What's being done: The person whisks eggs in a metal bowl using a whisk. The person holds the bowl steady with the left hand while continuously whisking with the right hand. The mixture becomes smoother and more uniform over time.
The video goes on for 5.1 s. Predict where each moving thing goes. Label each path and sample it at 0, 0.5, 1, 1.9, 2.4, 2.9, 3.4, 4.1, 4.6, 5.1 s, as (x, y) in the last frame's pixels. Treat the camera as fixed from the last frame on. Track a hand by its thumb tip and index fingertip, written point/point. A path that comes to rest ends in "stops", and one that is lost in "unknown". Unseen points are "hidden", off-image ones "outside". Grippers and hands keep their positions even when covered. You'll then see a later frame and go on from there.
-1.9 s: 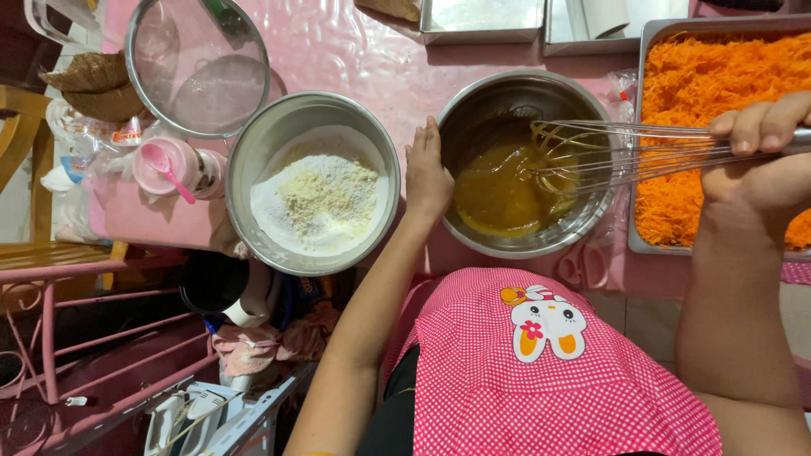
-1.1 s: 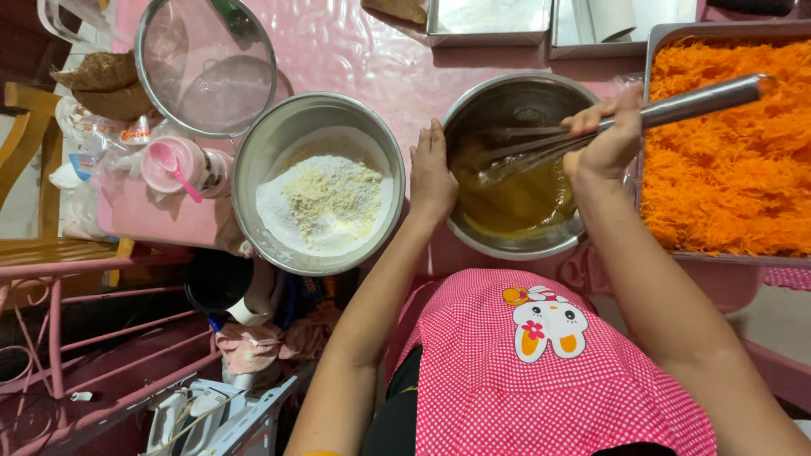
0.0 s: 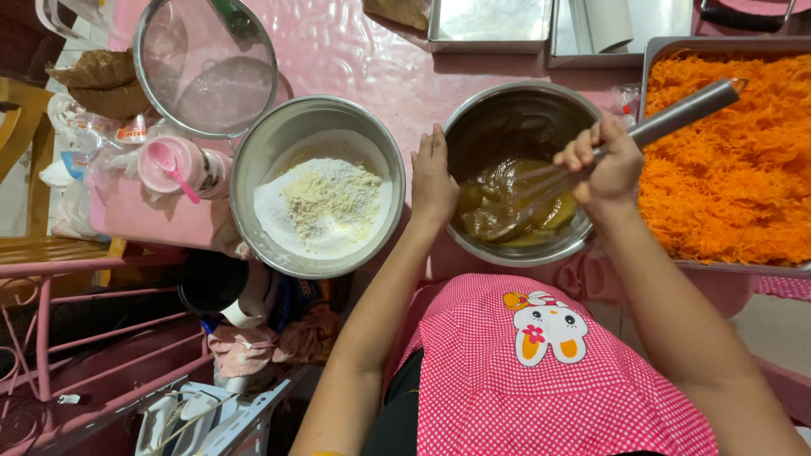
metal balloon whisk: (598, 155) (649, 127) (636, 167) (678, 143) (591, 151) (643, 125) (637, 182) (724, 148) (599, 158) (639, 129)
right hand: (606, 116)/(598, 142) (694, 85)/(665, 109) (684, 122)/(658, 147) (777, 106)/(727, 123) (583, 118)/(588, 136) (686, 82)/(659, 106) (645, 154)/(644, 167) outside/(766, 134) (598, 121)/(598, 147) (677, 88)/(650, 114)

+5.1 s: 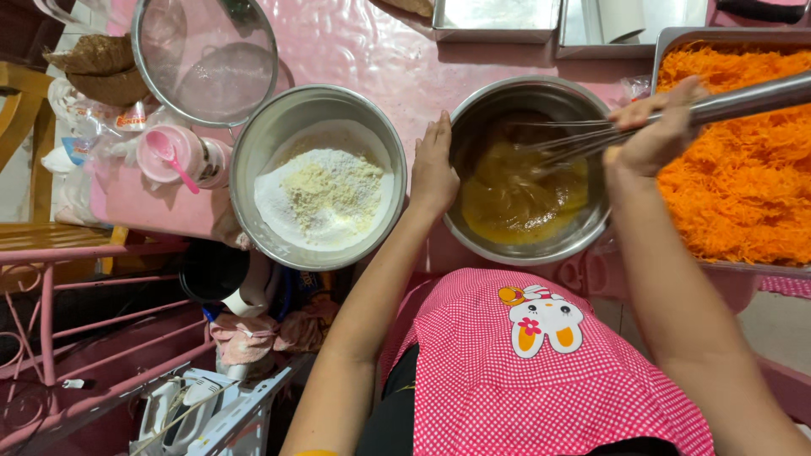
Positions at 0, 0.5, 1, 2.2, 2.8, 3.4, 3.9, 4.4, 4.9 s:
metal balloon whisk: (651, 122) (649, 155) (719, 139) (606, 167) (626, 127) (692, 159) (726, 145) (698, 135) (608, 152)
right hand: (694, 79)/(664, 107) (678, 98)/(674, 136) outside/(792, 111) (626, 129)/(608, 159) (678, 88)/(643, 113) (774, 104)/(751, 127) outside/(799, 138) (788, 101)/(763, 115) (608, 116)/(605, 143)

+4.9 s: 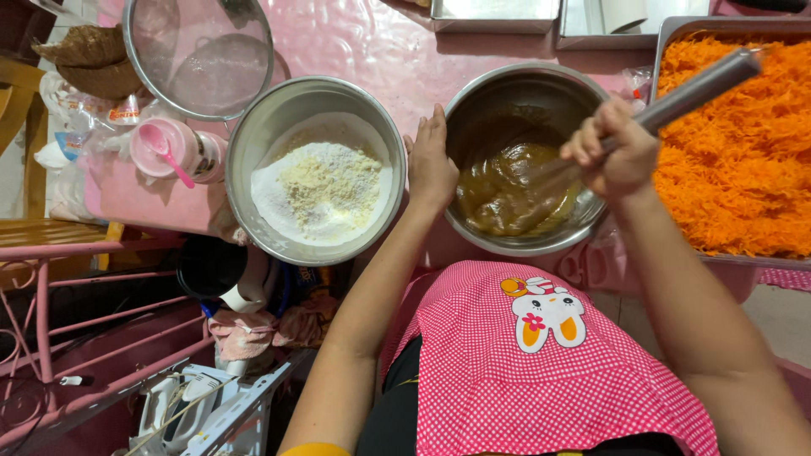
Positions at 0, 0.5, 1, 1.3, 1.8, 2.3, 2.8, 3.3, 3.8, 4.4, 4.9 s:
metal balloon whisk: (608, 144) (644, 104) (660, 147) (644, 133) (707, 161) (748, 154) (739, 154) (689, 133) (636, 148) (612, 137) (671, 111)
right hand: (609, 108)/(606, 136) (694, 60)/(673, 78) (683, 96)/(681, 120) (688, 101)/(656, 113) (805, 101)/(752, 135) outside outside (771, 94)/(712, 122) (629, 110)/(635, 135) (630, 99)/(614, 123) (732, 68)/(704, 88)

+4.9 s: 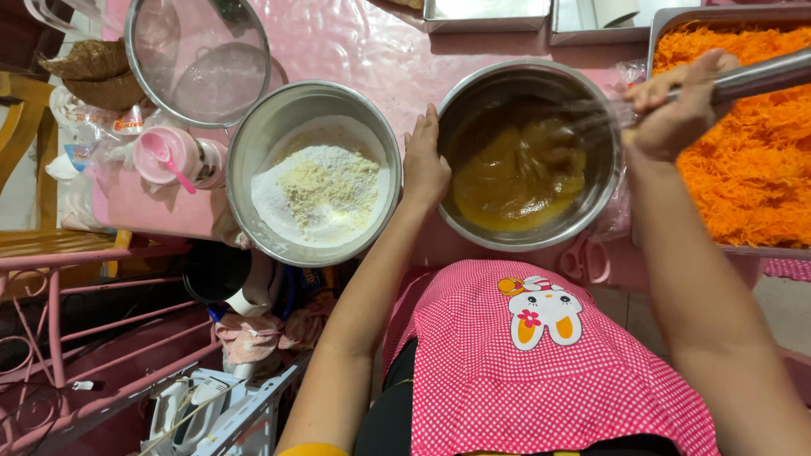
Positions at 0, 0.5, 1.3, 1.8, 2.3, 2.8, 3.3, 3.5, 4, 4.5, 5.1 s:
metal balloon whisk: (659, 101) (617, 148) (624, 144) (735, 133) (724, 134) (711, 134) (599, 129) (601, 147) (629, 118) (673, 150) (723, 134)
right hand: (716, 56)/(690, 77) (623, 112)/(621, 138) (632, 112)/(632, 136) outside/(810, 126) outside/(799, 124) outside/(780, 123) (636, 89)/(609, 118) (618, 105)/(615, 134) (658, 76)/(636, 98) (741, 87)/(713, 119) outside/(798, 124)

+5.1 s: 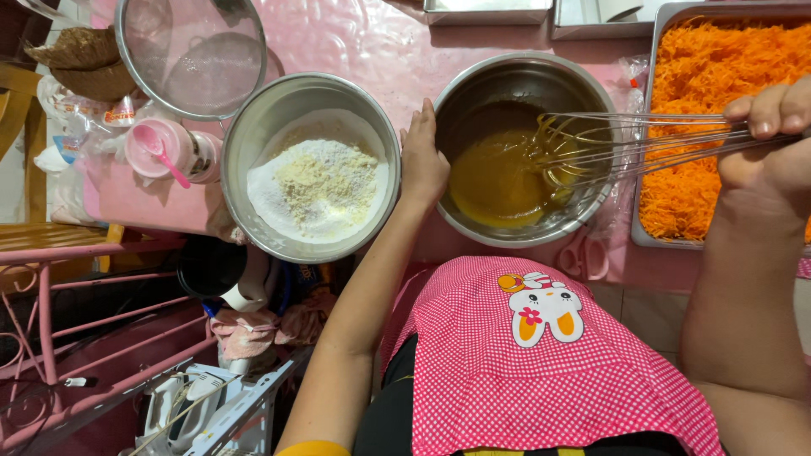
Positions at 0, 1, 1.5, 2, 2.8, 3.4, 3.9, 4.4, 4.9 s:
metal balloon whisk: (727, 133) (676, 122) (618, 157) (653, 117) (675, 138) (642, 146) (612, 136) (662, 145) (610, 150)
right hand: outside/(804, 124) (703, 80)/(703, 103) (613, 130)/(616, 150) (698, 80)/(667, 96) (739, 101)/(701, 119) (660, 103)/(648, 134) (649, 102)/(616, 127) (702, 101)/(678, 130) (641, 113)/(613, 138)

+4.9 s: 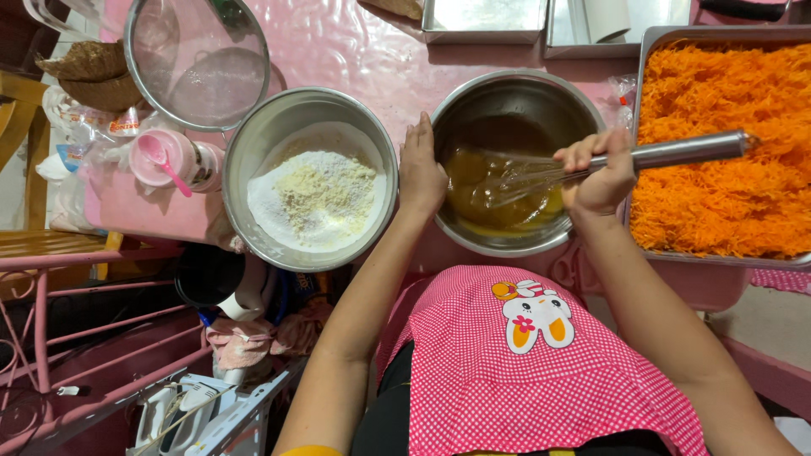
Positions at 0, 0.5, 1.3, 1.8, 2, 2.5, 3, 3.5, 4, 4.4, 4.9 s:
metal balloon whisk: (598, 163) (695, 173) (699, 168) (604, 149) (598, 159) (644, 122) (614, 167) (631, 113) (636, 177) (691, 144) (589, 140)
right hand: (627, 128)/(601, 152) (796, 133)/(764, 153) (807, 138)/(779, 148) (647, 115)/(613, 138) (611, 126)/(602, 149) (688, 85)/(657, 110) (618, 134)/(620, 152) (685, 80)/(652, 96) (653, 137)/(645, 167) (784, 112)/(731, 131) (601, 102)/(583, 132)

